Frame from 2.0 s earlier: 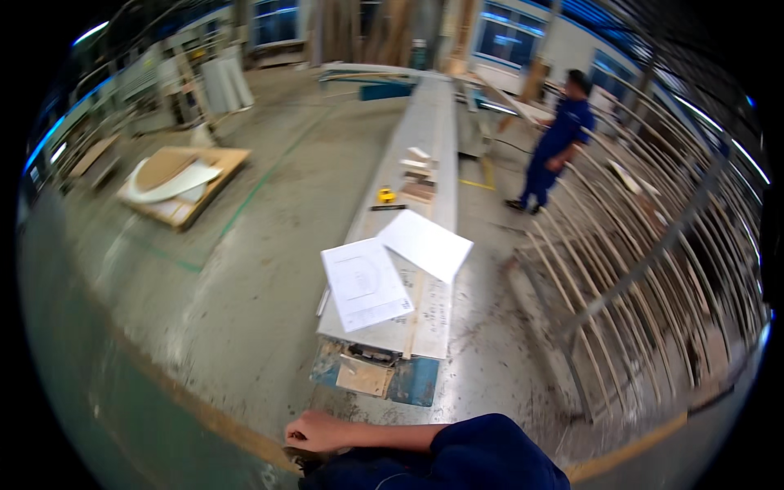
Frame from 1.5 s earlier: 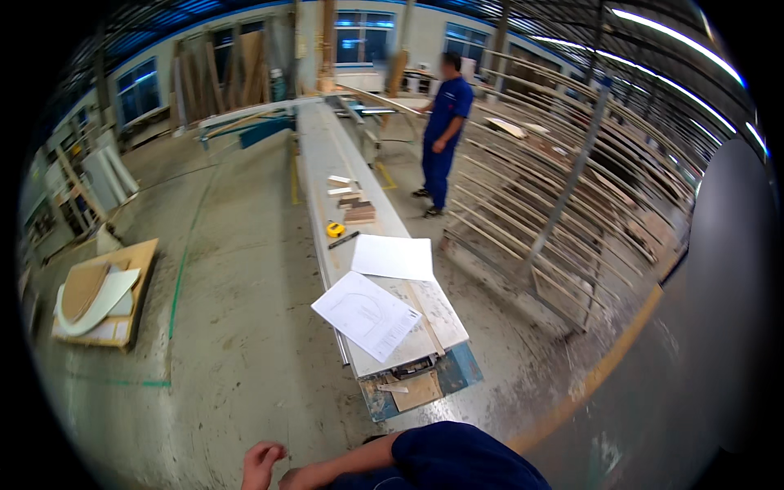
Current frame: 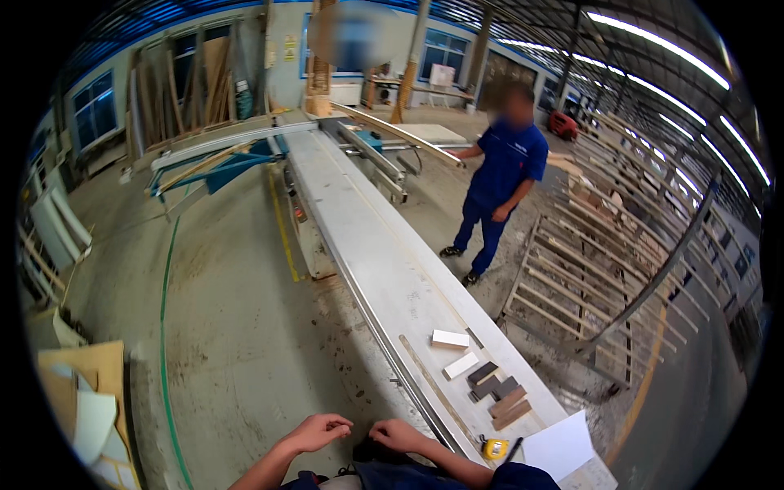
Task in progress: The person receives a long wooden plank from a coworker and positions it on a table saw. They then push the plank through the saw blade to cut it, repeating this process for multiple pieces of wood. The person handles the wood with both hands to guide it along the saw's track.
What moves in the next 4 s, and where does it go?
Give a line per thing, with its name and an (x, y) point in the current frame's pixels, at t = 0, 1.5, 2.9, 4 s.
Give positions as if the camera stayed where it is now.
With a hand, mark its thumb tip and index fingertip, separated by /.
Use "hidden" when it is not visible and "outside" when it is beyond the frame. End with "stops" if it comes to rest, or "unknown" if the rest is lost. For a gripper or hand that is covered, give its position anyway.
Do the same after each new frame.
long dark-faced wooden plank: (398, 135) (398, 135) (398, 135) (427, 169)
long white-faced wooden plank: (398, 131) (398, 131) (398, 131) (419, 169)
left hand: (346, 426)/(350, 424) (352, 248)/(354, 251) (391, 161)/(394, 169) (410, 154)/(415, 163)
right hand: (370, 434)/(371, 432) (382, 271)/(382, 274) (453, 209)/(457, 229) (522, 294)/(526, 310)

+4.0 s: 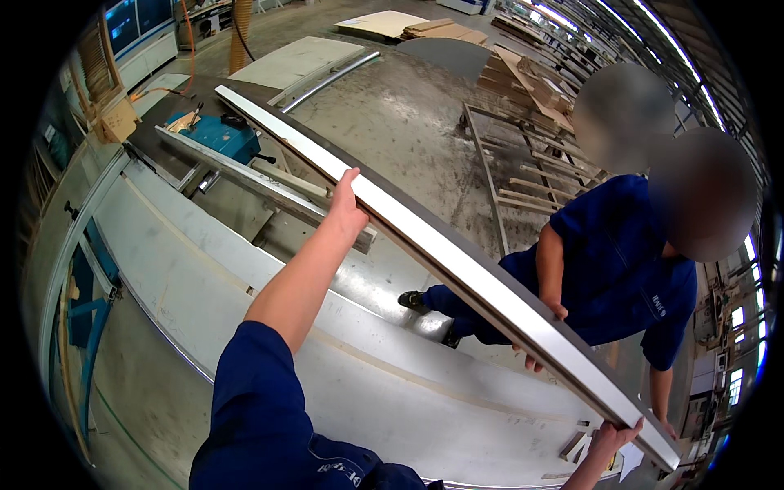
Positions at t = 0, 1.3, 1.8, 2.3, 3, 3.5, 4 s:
long dark-faced wooden plank: (492, 269) hidden outside outside outside (574, 475) (588, 460)
long white-faced wooden plank: (480, 282) outside outside outside outside (497, 463) (502, 442)
left hand: (356, 164)/(367, 171) outside outside outside/(260, 477) (383, 476)/(390, 455) (355, 433)/(365, 421) (407, 446)/(407, 450)
right hand: (643, 416)/(635, 407) outside outside outside outside/(602, 488) (609, 472)/(602, 465) (614, 455)/(608, 448)

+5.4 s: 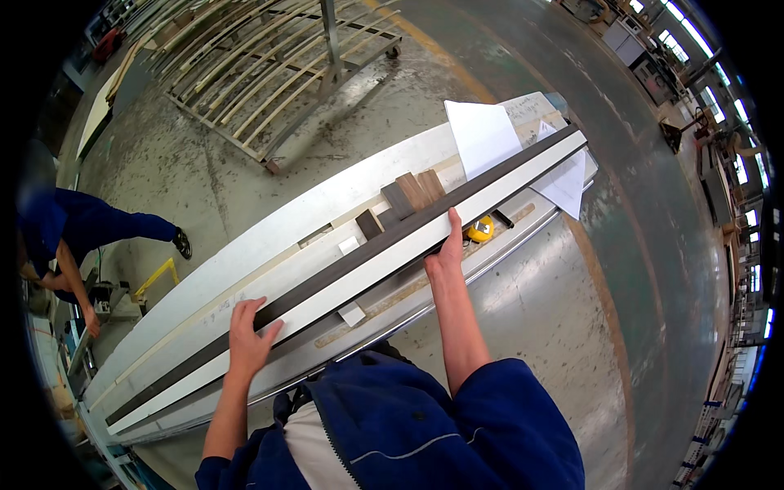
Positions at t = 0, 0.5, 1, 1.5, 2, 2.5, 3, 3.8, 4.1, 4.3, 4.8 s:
long dark-faced wooden plank: (355, 258) (351, 258) (321, 252) (242, 376) (215, 482) outside outside outside outside outside outside
long white-faced wooden plank: (364, 277) (358, 278) (170, 274) stops
left hand: (278, 321)/(266, 305) (276, 310)/(253, 318) (243, 330)/(210, 326) (158, 405)/(172, 394) (167, 483)/(173, 474) outside outside outside outside outside outside
right hand: (450, 207)/(437, 205) (412, 221)/(424, 224) (427, 238)/(408, 220) (450, 262)/(429, 254) (482, 364)/(447, 343) outside outside outside outside outside outside

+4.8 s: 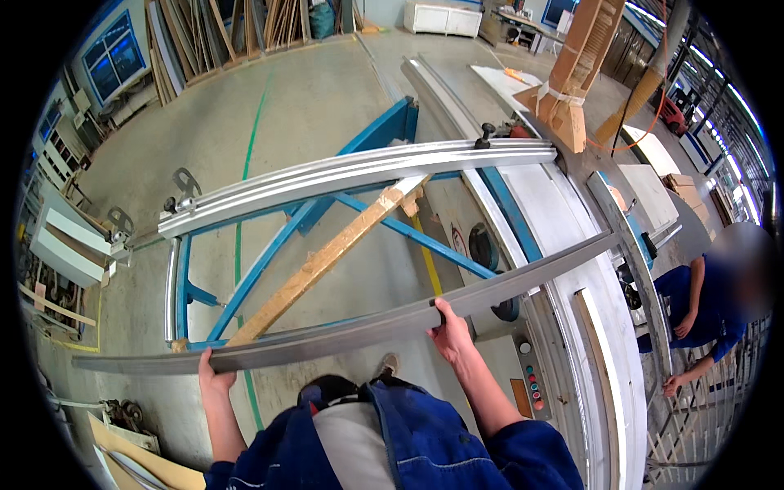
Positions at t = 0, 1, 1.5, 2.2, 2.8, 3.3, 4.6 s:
long dark-faced wooden plank: (343, 337) (374, 272) (374, 254) (366, 247) (342, 213) (290, 206) (262, 202)
sliding saw table with crosscut fence and blue frame: (588, 282) (588, 282) (587, 287) (588, 278) (569, 254) (581, 266) (581, 266)
left hand: (205, 343)/(214, 341) (227, 273)/(236, 275) (234, 259)/(243, 264) (244, 247)/(258, 247) (256, 215)/(261, 212) (288, 197)/(284, 208) (255, 204)/(256, 198)
right hand: (437, 298)/(432, 301) (371, 296)/(383, 303) (360, 320)/(385, 327) (359, 331)/(385, 335) (358, 329)/(382, 335) (377, 332)/(399, 335) (378, 331)/(392, 334)

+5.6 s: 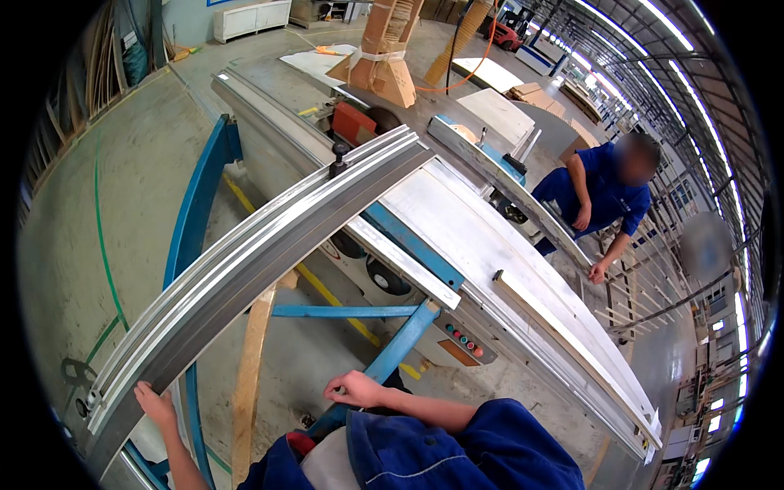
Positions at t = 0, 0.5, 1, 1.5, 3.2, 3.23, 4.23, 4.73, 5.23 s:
long dark-faced wooden plank: (233, 294) (277, 254) (297, 246) (292, 252) (301, 241) (301, 241) (329, 213) stops
sliding saw table with crosscut fence and blue frame: (490, 260) (490, 260) (490, 260) (490, 260) (490, 260) (490, 260) (450, 235) (449, 233) (448, 228)
left hand: (166, 391)/(150, 382) (318, 285)/(315, 288) (279, 261)/(282, 265) (262, 278)/(263, 276) (253, 269)/(258, 268) (253, 269)/(258, 268) (342, 222)/(336, 196) (338, 225)/(332, 199) (335, 225)/(330, 202)
right hand: (330, 396)/(328, 392) (392, 252)/(398, 260) (382, 200)/(376, 176) (376, 204)/(368, 183) (385, 193)/(375, 173) (385, 192)/(375, 173) (387, 187)/(381, 169) (382, 189)/(379, 174) (380, 187)/(377, 172)

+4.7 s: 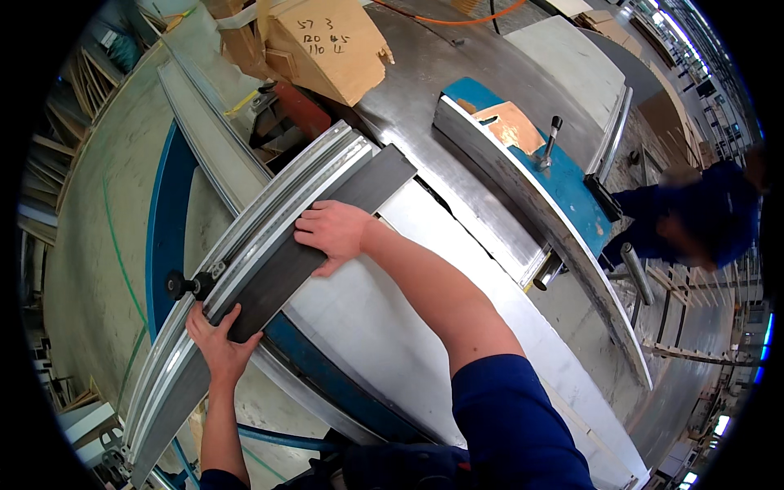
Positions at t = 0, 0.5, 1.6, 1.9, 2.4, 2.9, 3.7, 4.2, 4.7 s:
long dark-faced wooden plank: (251, 306) (254, 301) (232, 275) (228, 274) (240, 286) (258, 308) (259, 333) (266, 330) (262, 328)
sliding saw table with crosscut fence and blue frame: (429, 355) (428, 348) (415, 332) (415, 334) (419, 342) (460, 353) stops
small wood offcut: hidden hidden hidden (425, 187) (425, 187) (425, 187) (373, 251) hidden hidden
left hand: (255, 336)/(236, 307) (254, 333)/(237, 308) (236, 311)/(218, 284) (232, 309)/(215, 280) (239, 319)/(223, 292) (260, 340)/(242, 315) (276, 357)/(255, 335) (268, 358)/(250, 336) (198, 400)/(207, 391)
right hand: (317, 272)/(312, 239) (314, 266)/(308, 235) (296, 244)/(291, 213) (294, 241)/(287, 209) (303, 252)/(296, 221) (389, 266)/(386, 254) (384, 252)/(389, 255) (303, 338)/(284, 306) (297, 339)/(281, 304)

